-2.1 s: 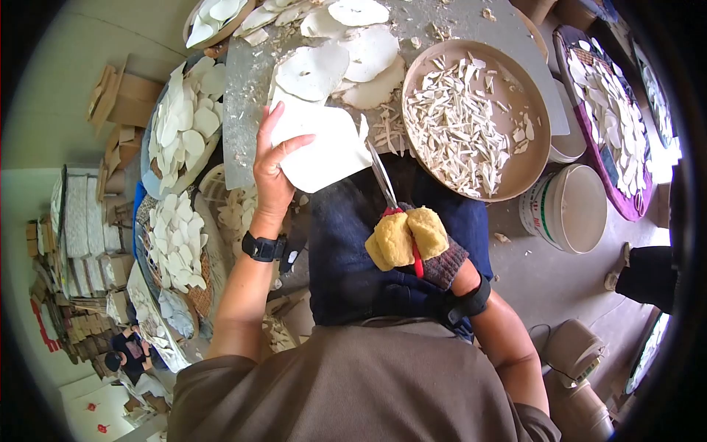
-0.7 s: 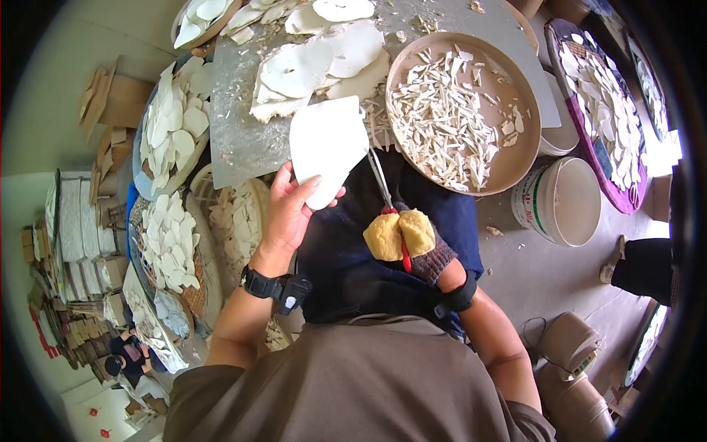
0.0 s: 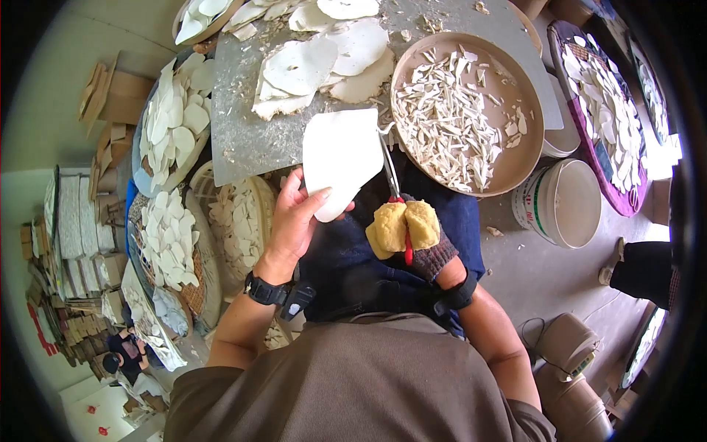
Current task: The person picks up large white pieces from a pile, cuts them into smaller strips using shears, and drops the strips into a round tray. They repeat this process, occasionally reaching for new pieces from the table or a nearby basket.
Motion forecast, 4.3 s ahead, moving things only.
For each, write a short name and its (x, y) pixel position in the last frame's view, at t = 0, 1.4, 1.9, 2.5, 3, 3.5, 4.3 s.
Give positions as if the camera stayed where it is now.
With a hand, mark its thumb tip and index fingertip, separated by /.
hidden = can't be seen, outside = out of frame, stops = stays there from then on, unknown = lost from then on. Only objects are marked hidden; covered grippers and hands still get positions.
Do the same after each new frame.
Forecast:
red shears with yellow padded handles: (398, 202) (399, 206) (412, 206) (405, 215) stops
white slice with straight edges: (341, 158) hidden (158, 110) stops
rounded white slice with one flat edge: (361, 46) (361, 46) (355, 35) (286, 12) (322, 5) (328, 65) (330, 65)
oval white slice: (300, 66) (300, 66) (300, 66) (285, 57) (270, 49) (276, 115) (279, 113)
left hand: (328, 189)/(323, 168) (185, 97)/(186, 87) (345, 61)/(343, 57) (245, 28)/(241, 22) (266, 25)/(261, 22) (287, 89)/(290, 67) (291, 108)/(286, 80)
right hand: (387, 233)/(381, 215) (396, 224)/(391, 220) (415, 211)/(402, 211) (407, 225)/(400, 221) stops

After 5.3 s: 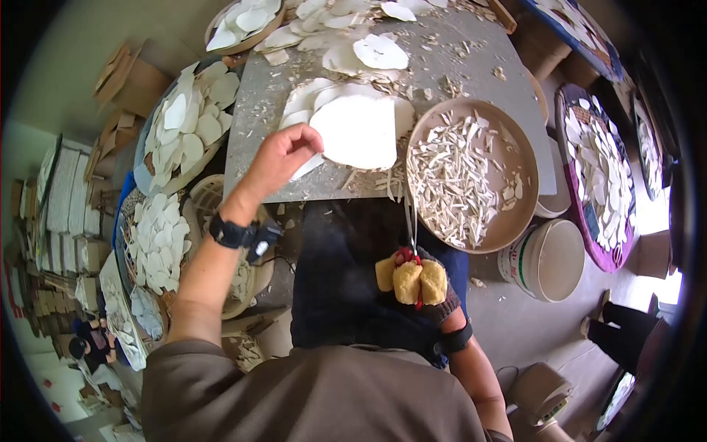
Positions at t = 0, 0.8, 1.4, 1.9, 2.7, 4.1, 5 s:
red shears with yellow padded handles: (413, 254) (430, 244) (403, 263) (407, 265) (394, 268) (383, 261) (411, 242)
rounded white slice with one flat edge: (356, 130) (402, 225) (362, 201) (352, 212) (345, 232) (369, 222) (379, 203)
left hand: (313, 147)/(318, 150) (372, 231)/(365, 198) (348, 202)/(335, 165) (331, 212)/(337, 203) (325, 218)/(329, 210) (349, 226)/(371, 214) (378, 223)/(330, 187)
right hand: (413, 263)/(405, 254) (416, 258)/(415, 245) (395, 285)/(392, 278) (418, 273)/(406, 269) (400, 287)/(391, 277) (372, 291)/(374, 269) (388, 272)/(388, 252)

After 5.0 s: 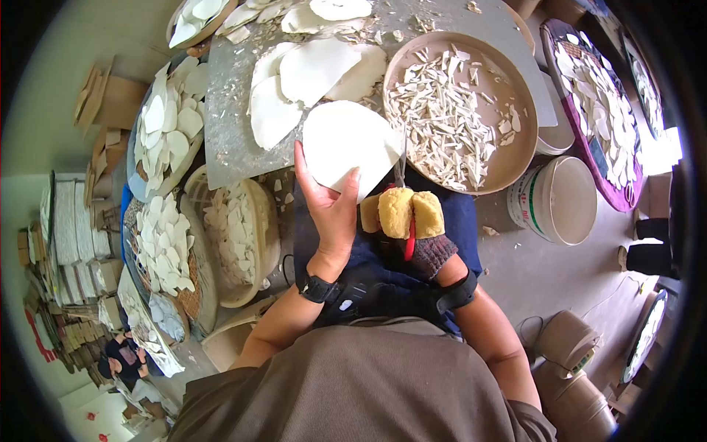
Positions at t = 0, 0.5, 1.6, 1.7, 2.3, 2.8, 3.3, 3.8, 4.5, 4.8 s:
red shears with yellow padded handles: (401, 189) (425, 194) (404, 202) (403, 203) (395, 204) (393, 204) (390, 207) (396, 199) (394, 199) (386, 205)
rounded white slice with one flat edge: (349, 147) (373, 136) (355, 163) (352, 165) (341, 173) (340, 175) (336, 185) (337, 181) (340, 168) (335, 161)
left hand: (357, 172)/(298, 143) (373, 150)/(334, 110) (342, 185)/(324, 131) (339, 187)/(323, 134) (330, 185)/(318, 140) (328, 185)/(319, 140) (325, 194)/(325, 147) (321, 186)/(312, 141) (306, 177)/(294, 154) (322, 180)/(294, 154)
right hand: (382, 227)/(377, 203) (412, 220)/(410, 209) (396, 224)/(389, 212) (395, 229)/(387, 217) (385, 240)/(378, 221) (384, 238)/(378, 221) (380, 240)/(378, 225) (392, 220)/(383, 211) (395, 219)/(384, 209) (379, 236)/(374, 223)

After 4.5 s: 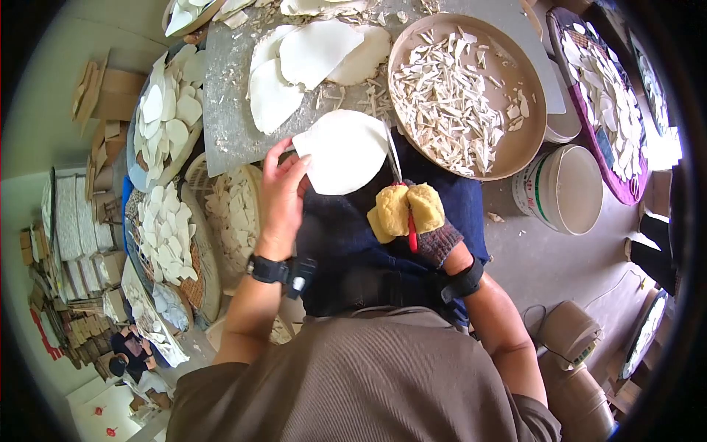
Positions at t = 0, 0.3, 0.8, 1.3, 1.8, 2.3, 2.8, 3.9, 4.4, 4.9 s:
red shears with yellow padded handles: (400, 183) (392, 190) (395, 188) (395, 185) (400, 187) (395, 192) (397, 194) (431, 260) (421, 244) (389, 255)
rounded white slice with one flat edge: (344, 151) (338, 144) (337, 144) (341, 142) (343, 147) (336, 148) (333, 139) (644, 82) hidden hidden
left hand: (308, 161)/(295, 138) (325, 164)/(295, 137) (323, 162)/(293, 138) (333, 157)/(304, 129) (335, 162)/(310, 131) (324, 160)/(297, 135) (317, 150)/(295, 126) (569, 43)/(578, 39) (435, 114)/(433, 112) (429, 122)/(427, 121)
right hand: (401, 205)/(390, 195) (385, 223)/(379, 209) (386, 224)/(379, 204) (387, 223)/(383, 202) (388, 222)/(385, 205) (385, 226)/(381, 211) (395, 215)/(388, 208) (434, 261)/(410, 257) (433, 242)/(412, 250) (387, 267)/(383, 251)

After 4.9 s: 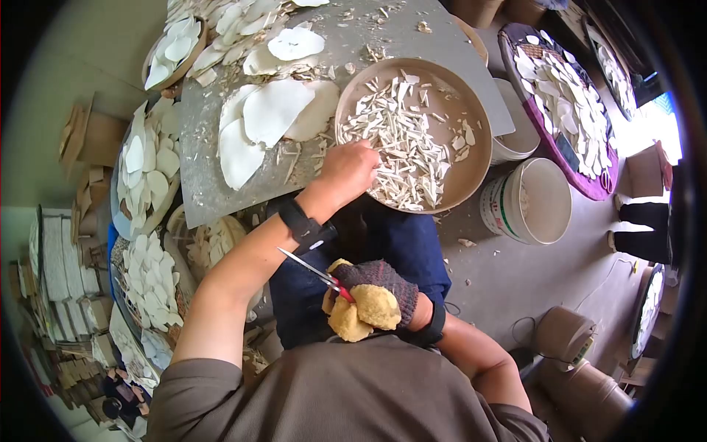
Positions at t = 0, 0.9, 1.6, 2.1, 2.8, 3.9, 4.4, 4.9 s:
red shears with yellow padded handles: (341, 291) (337, 279) (337, 266) (363, 226) (379, 219) stops
large fan-shaped white slice: (275, 109) (278, 106) (262, 111) (264, 144) (316, 181) (311, 177) (313, 182) (318, 187)
left hand: (373, 168)/(371, 167) (274, 114)/(254, 102) (239, 112)/(241, 105) (254, 171)/(246, 154) (300, 205)/(279, 177) (287, 193)/(262, 169) (296, 194)/(274, 158) (301, 194)/(284, 154)
right hand: (341, 301)/(336, 287) (334, 293)/(329, 281) (338, 283)/(333, 272) (373, 242)/(361, 236) (372, 236)/(369, 231) (370, 237)/(361, 231) (368, 248)/(362, 240) (368, 246)/(364, 239)

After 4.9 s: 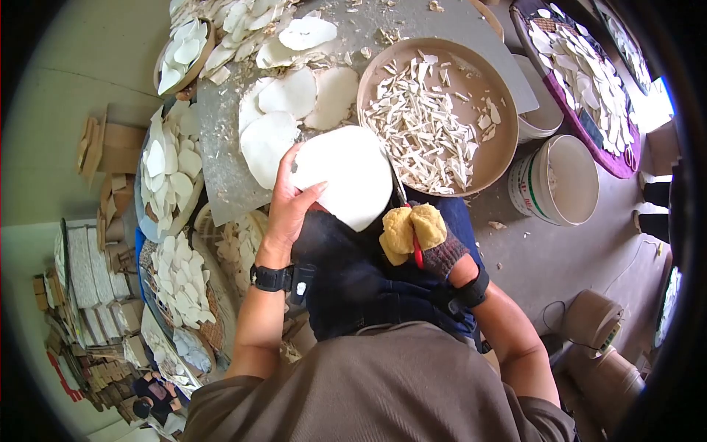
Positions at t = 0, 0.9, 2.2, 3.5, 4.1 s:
large fan-shaped white slice: (345, 175) (356, 186) (350, 189) (332, 163) (329, 169)
left hand: (327, 183)/(307, 143) (328, 199)/(308, 165) (326, 197)/(325, 159) (309, 182)/(308, 160) (318, 192)/(325, 196)
right hand: (399, 233)/(395, 226) (407, 228)/(401, 220) (407, 230)/(404, 225) (416, 230)/(405, 228) (425, 236)/(406, 223)

